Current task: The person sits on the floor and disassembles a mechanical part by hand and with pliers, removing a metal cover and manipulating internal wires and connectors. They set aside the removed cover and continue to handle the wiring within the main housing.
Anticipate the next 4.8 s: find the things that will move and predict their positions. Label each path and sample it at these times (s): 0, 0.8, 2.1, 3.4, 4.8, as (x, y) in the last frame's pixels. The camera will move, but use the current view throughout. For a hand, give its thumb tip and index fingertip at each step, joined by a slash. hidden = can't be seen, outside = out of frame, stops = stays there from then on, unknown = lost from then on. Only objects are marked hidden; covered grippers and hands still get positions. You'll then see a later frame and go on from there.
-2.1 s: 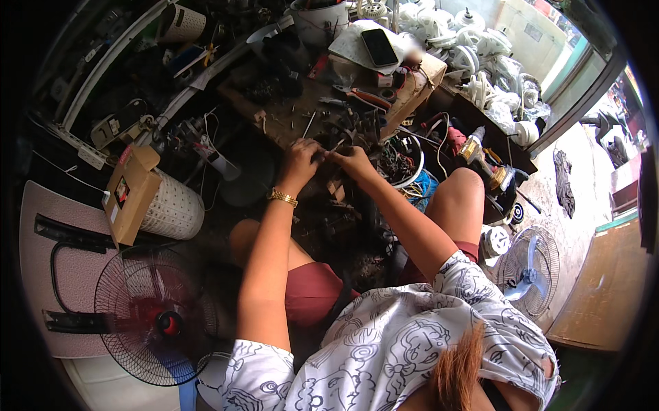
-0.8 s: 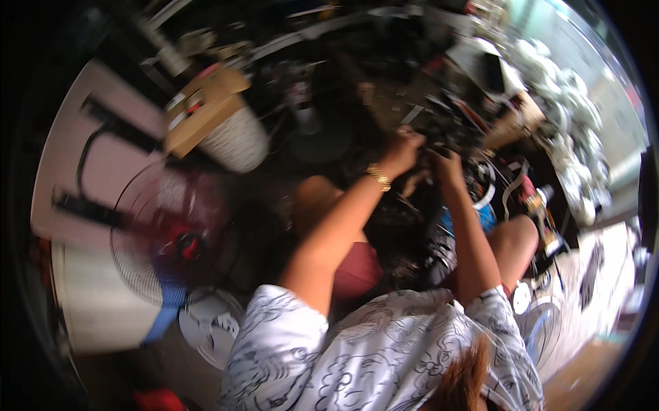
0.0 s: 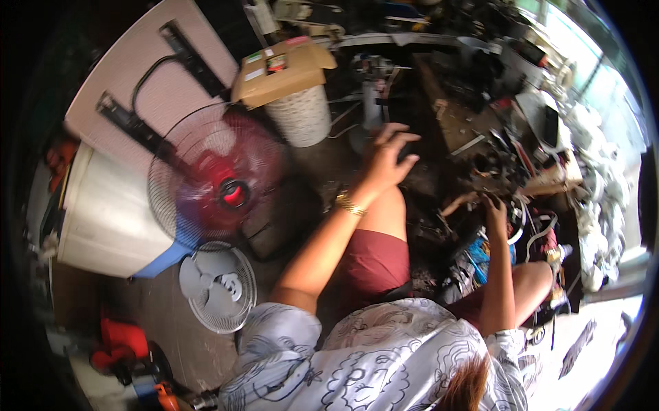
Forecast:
left hand: (415, 158)/(417, 139) (432, 192)/(411, 94) (448, 306)/(454, 287) (450, 243)/(460, 222) (446, 154)/(455, 142)

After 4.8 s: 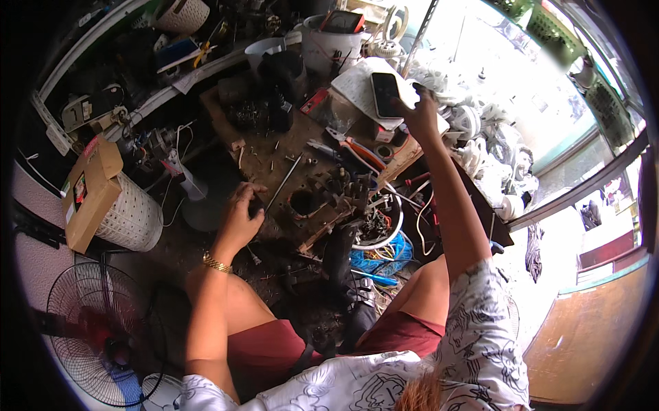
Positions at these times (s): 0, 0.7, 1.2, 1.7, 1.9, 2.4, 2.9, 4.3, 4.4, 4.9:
small black component with wires: (254, 207) (248, 205) (230, 184) (277, 144) hidden hidden hidden hidden hidden (288, 130)
left hand: (260, 211)/(263, 192) (255, 203)/(256, 190) (239, 185)/(237, 172) (281, 145)/(284, 134) (292, 127)/(296, 117) (317, 118)/(316, 111) (317, 113)/(322, 109) (309, 112)/(315, 108) (318, 107)/(321, 103) (303, 127)/(305, 125)
right hand: (394, 99)/(414, 85) (373, 98)/(400, 82) (377, 95)/(404, 78) (403, 126)/(393, 117) (399, 115)/(395, 100) (399, 110)/(395, 100) (389, 106)/(387, 95) (329, 100)/(330, 101) (333, 94)/(336, 92) (392, 104)/(383, 93)

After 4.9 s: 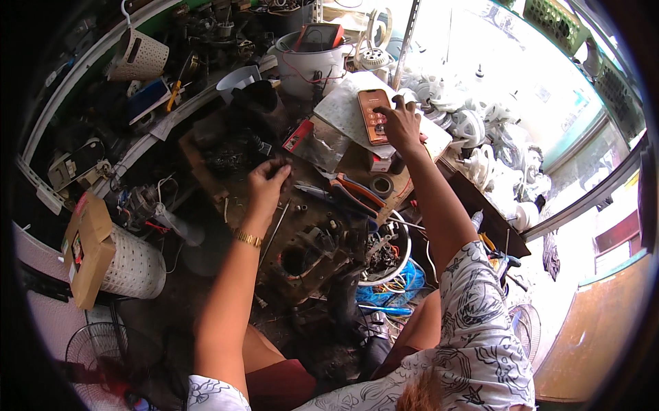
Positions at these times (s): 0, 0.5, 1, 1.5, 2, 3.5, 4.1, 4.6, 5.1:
small black component with wires: (273, 173) (251, 211) (249, 217) (243, 216) (306, 324) (285, 262) (288, 273) (285, 275) (290, 267)
left hand: (289, 167)/(291, 164) (260, 210)/(258, 203) (257, 217)/(254, 209) (255, 213)/(252, 207) (300, 302)/(301, 304) (280, 268)/(289, 253) (288, 279)/(288, 263) (287, 276)/(290, 267) (290, 264)/(291, 257)
right hand: (389, 123)/(377, 111) (390, 124)/(378, 116) (392, 122)/(381, 109) (394, 130)/(382, 116) (310, 325)/(309, 310) (295, 314)/(296, 311) (301, 309)/(301, 313) (300, 288)/(302, 285) (295, 283)/(299, 279)

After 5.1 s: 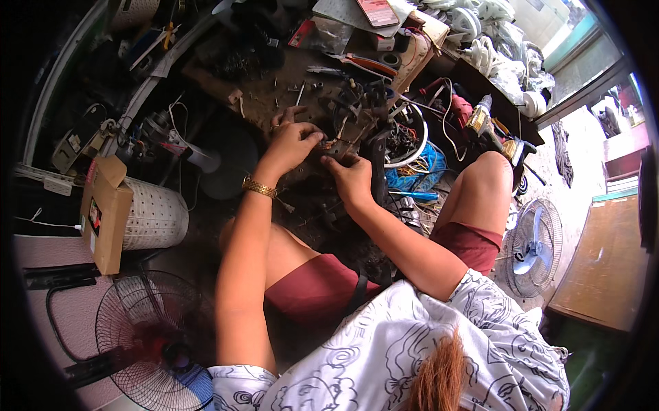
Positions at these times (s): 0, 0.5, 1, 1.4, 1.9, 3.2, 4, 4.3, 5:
left hand: (317, 138)/(316, 134) (320, 140)/(321, 135) (323, 141)/(322, 136) (326, 143)/(324, 136) (330, 139)/(324, 134) (331, 141)/(322, 135) (324, 140)/(320, 135) (318, 142)/(315, 131) (318, 143)/(311, 133)
right hand: (324, 159)/(327, 157) (332, 173)/(330, 158) (336, 162)/(333, 149) (341, 150)/(334, 139) (340, 141)/(339, 134) (337, 141)/(334, 131) (333, 147)/(332, 131) (335, 144)/(330, 130) (329, 147)/(329, 129)

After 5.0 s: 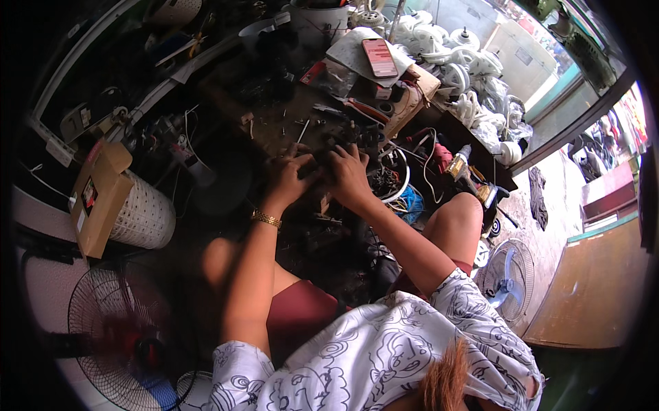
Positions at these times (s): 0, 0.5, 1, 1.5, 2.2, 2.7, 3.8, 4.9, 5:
small black component with wires: (312, 169) (313, 171) (316, 172) (317, 171) (313, 172) (281, 156) (272, 146) (287, 207) (287, 207)
left hand: (316, 171)/(311, 162) (321, 174)/(315, 166) (316, 174)/(314, 165) (314, 172)/(316, 159) (313, 177)/(314, 163) (290, 157)/(289, 149) (281, 141)/(275, 140) (285, 193)/(285, 193) (286, 193)/(286, 194)
right hand: (325, 176)/(327, 160) (330, 174)/(332, 158) (327, 186)/(328, 175) (326, 171)/(328, 160) (326, 174)/(329, 161) (385, 54)/(371, 43) (405, 49)/(397, 35) (395, 55)/(382, 42) (395, 54)/(384, 40)

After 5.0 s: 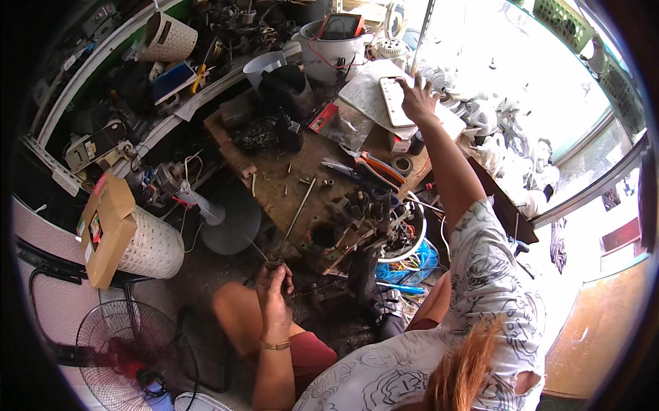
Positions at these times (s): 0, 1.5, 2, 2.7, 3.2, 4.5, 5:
small black component with wires: (281, 281) (343, 308) (340, 304) (327, 301) (293, 256) (308, 284) (307, 274)
left hand: (281, 266)/(281, 266) (340, 306)/(336, 305) (334, 306)/(328, 305) (325, 300)/(321, 302) (307, 259)/(288, 236) (314, 278)/(308, 273) (311, 267)/(314, 270)
right hand: (410, 96)/(398, 78) (359, 309)/(357, 304) (359, 298)/(361, 296) (361, 293)/(363, 289) (386, 181)/(380, 173) (321, 286)/(312, 286) (314, 282)/(306, 279)

